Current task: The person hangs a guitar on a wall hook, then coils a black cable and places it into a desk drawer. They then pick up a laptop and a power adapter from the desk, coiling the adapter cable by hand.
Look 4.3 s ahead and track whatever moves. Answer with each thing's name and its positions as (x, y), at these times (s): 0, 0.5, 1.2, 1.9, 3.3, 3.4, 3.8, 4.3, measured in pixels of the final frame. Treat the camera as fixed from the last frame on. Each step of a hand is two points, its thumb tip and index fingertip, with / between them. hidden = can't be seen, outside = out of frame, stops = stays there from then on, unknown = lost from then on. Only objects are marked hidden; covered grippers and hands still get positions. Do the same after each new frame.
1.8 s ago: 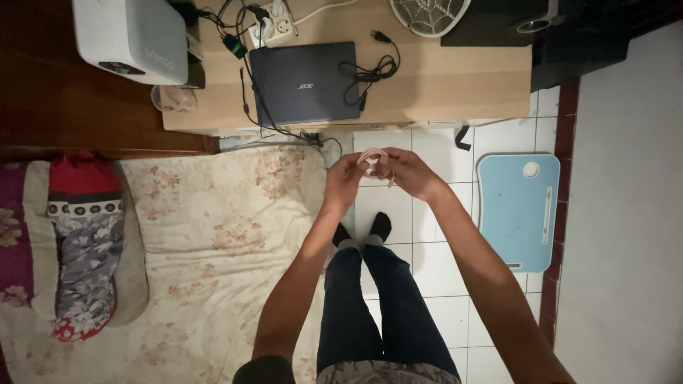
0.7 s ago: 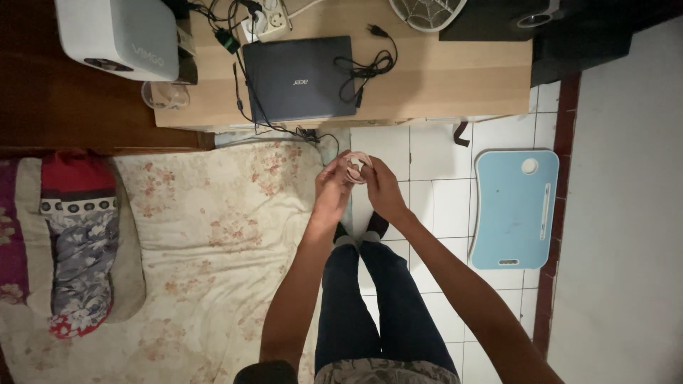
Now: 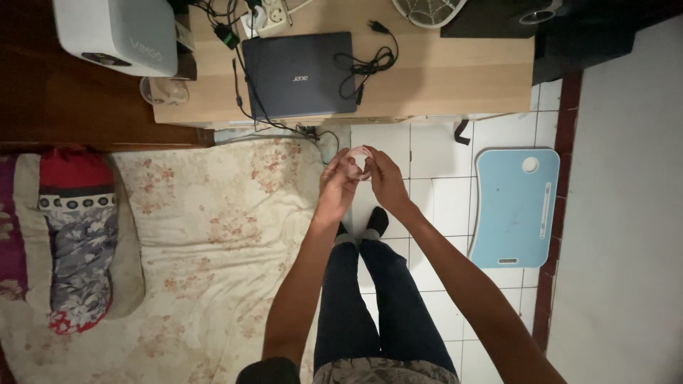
pink coiled cable: (359, 163) (364, 158) (342, 81) (315, 38) (312, 50) stops
black power cord: (367, 65) (367, 65) (367, 65) outside (372, 23) (373, 31) (373, 57) (372, 57)
left hand: (346, 161)/(350, 149) (356, 161)/(352, 150) (334, 90)/(333, 94) (310, 47)/(296, 41) (380, 79)/(354, 43) (379, 77)/(355, 46) (374, 84)/(363, 70) (375, 92)/(368, 48)
right hand: (370, 160)/(365, 148) (376, 147)/(369, 141) (358, 90)/(356, 89) (384, 43)/(376, 22) (380, 75)/(382, 95) (382, 81)/(382, 100) (375, 75)/(370, 94) (370, 83)/(368, 87)

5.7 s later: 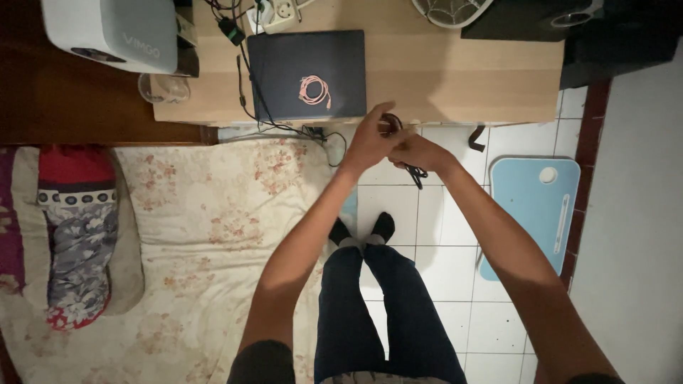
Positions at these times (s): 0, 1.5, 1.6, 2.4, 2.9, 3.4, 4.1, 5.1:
pink coiled cable: (314, 91) (314, 91) (314, 91) (318, 78) (365, 107) (407, 135) (409, 122) hidden
black power cord: (403, 149) (379, 135) (375, 134) (314, 78) (362, 108) (402, 143) (398, 137) (410, 135)
desk cabinet door: hidden hidden hidden hidden hidden hidden (467, 92) (484, 123)
left hand: (407, 130)/(394, 106) (386, 166)/(374, 143) (381, 160)/(367, 139) (332, 99)/(292, 74) (373, 124)/(360, 112) (397, 136)/(390, 132) (397, 137)/(395, 134) (410, 135)/(412, 134)
right hand: (384, 152)/(392, 159) (371, 140)/(374, 130) (364, 140)/(370, 127) (405, 134)/(398, 133) (371, 110)/(373, 111) (404, 128)/(396, 126) (460, 102)/(455, 95) (487, 156)/(480, 151)

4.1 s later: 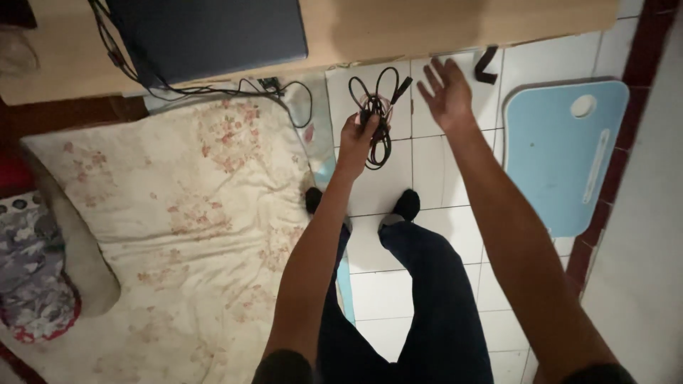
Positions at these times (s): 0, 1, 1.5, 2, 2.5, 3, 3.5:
black power cord: (377, 117) (394, 110) (395, 62) hidden hidden hidden hidden
desk cabinet door: (459, 52) (481, 89) (465, 97) (484, 100) (491, 82) (478, 90) (486, 83)
left hand: (375, 117)/(374, 113) (394, 110)/(398, 108) (373, 57)/(379, 48) (403, 52)/(399, 59) (368, 108)/(371, 107) (249, 138)/(248, 133) (214, 98)/(190, 100)
right hand: (452, 66)/(446, 56) (485, 129)/(477, 123) (468, 142)/(461, 142) (502, 144)/(516, 124) (443, 118)/(443, 98) (451, 135)/(455, 121) (507, 108)/(523, 88)

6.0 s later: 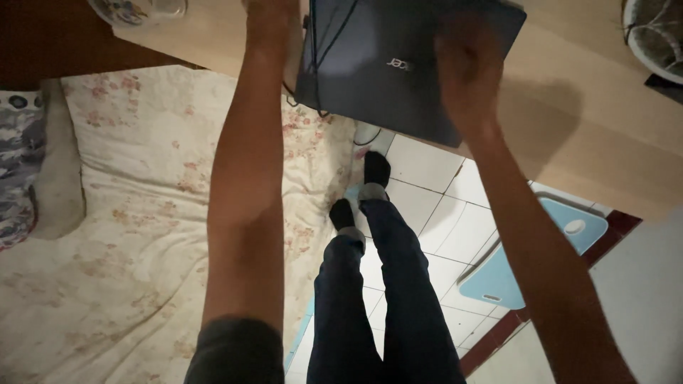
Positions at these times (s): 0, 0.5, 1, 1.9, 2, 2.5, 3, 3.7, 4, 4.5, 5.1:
black and green power adapter: hidden outside outside outside outside outside outside outside (418, 23) (425, 82) (423, 109)
white charger plug: hidden hidden hidden outside outside hidden hidden outside (411, 47) (435, 89) (431, 120)
black USB charging cable: hidden hidden hidden hidden hidden hidden hidden hidden (376, 26) (386, 76) (398, 107)
right hand: (443, 47)/(452, 37) outside outside (423, 0)/outside outside outside outside outside (430, 28)/(428, 0) (419, 110)/(426, 70) (417, 129)/(422, 100)

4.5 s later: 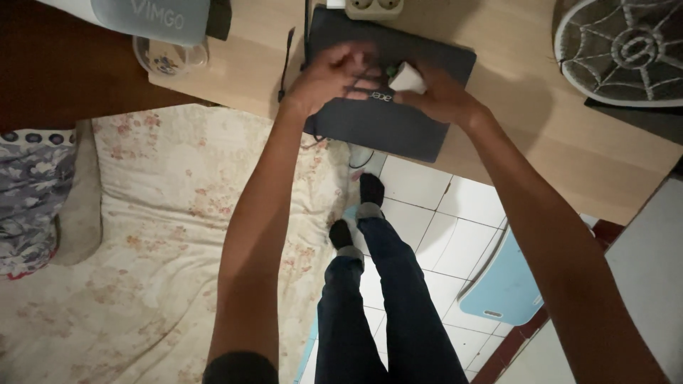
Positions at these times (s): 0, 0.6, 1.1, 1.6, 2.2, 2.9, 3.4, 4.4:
black and green power adapter: (397, 71) (399, 98) (443, 94) (468, 81) (437, 146) (381, 262) stops
white charger plug: (407, 79) (407, 108) (453, 107) (465, 93) (433, 157) (374, 273) stops
black USB charging cable: (363, 73) (376, 102) (366, 96) (380, 83) (375, 85) (323, 109) (332, 174) (331, 247)
left hand: (360, 61)/(372, 52) (388, 105)/(388, 99) (373, 100)/(370, 96) (386, 87)/(384, 83) (379, 90)/(382, 81) (320, 113)/(316, 106) (332, 180)/(336, 163) (314, 261)/(319, 243)
right hand: (395, 101)/(399, 66) (395, 120)/(398, 95) (439, 119)/(443, 88) (458, 105)/(473, 72) (444, 89)/(462, 63) (371, 118)/(365, 128) (356, 138)/(342, 145) (362, 216)/(347, 217)

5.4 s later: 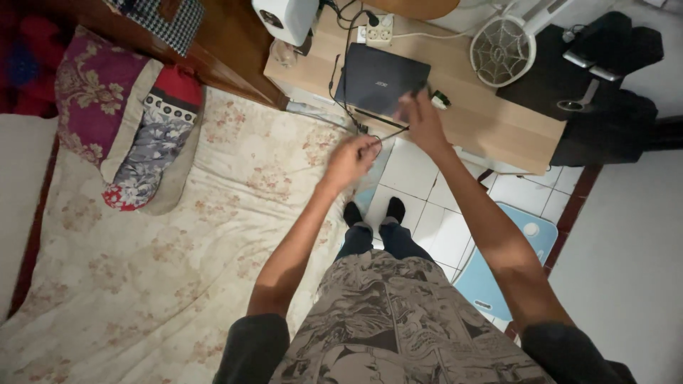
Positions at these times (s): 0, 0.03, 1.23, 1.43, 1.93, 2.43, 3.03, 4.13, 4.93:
black USB charging cable: (394, 133) (392, 131) (414, 123) (407, 128) (392, 147) (388, 140) (395, 147) (398, 145) (410, 143)
left hand: (376, 148)/(376, 142) (373, 143)/(373, 136) (389, 149)/(392, 133) (395, 150)/(400, 140) (389, 132)/(388, 131) (381, 125)/(384, 123) (381, 135)/(387, 132) (383, 151)/(387, 125) (401, 140)/(405, 127)
right hand: (408, 99)/(404, 100) (404, 104)/(401, 105) (435, 87)/(421, 98) (412, 101)/(405, 115) (397, 124)/(392, 148) (400, 123)/(392, 126) (405, 125)/(405, 134) (392, 138)/(395, 133) (423, 125)/(418, 132)

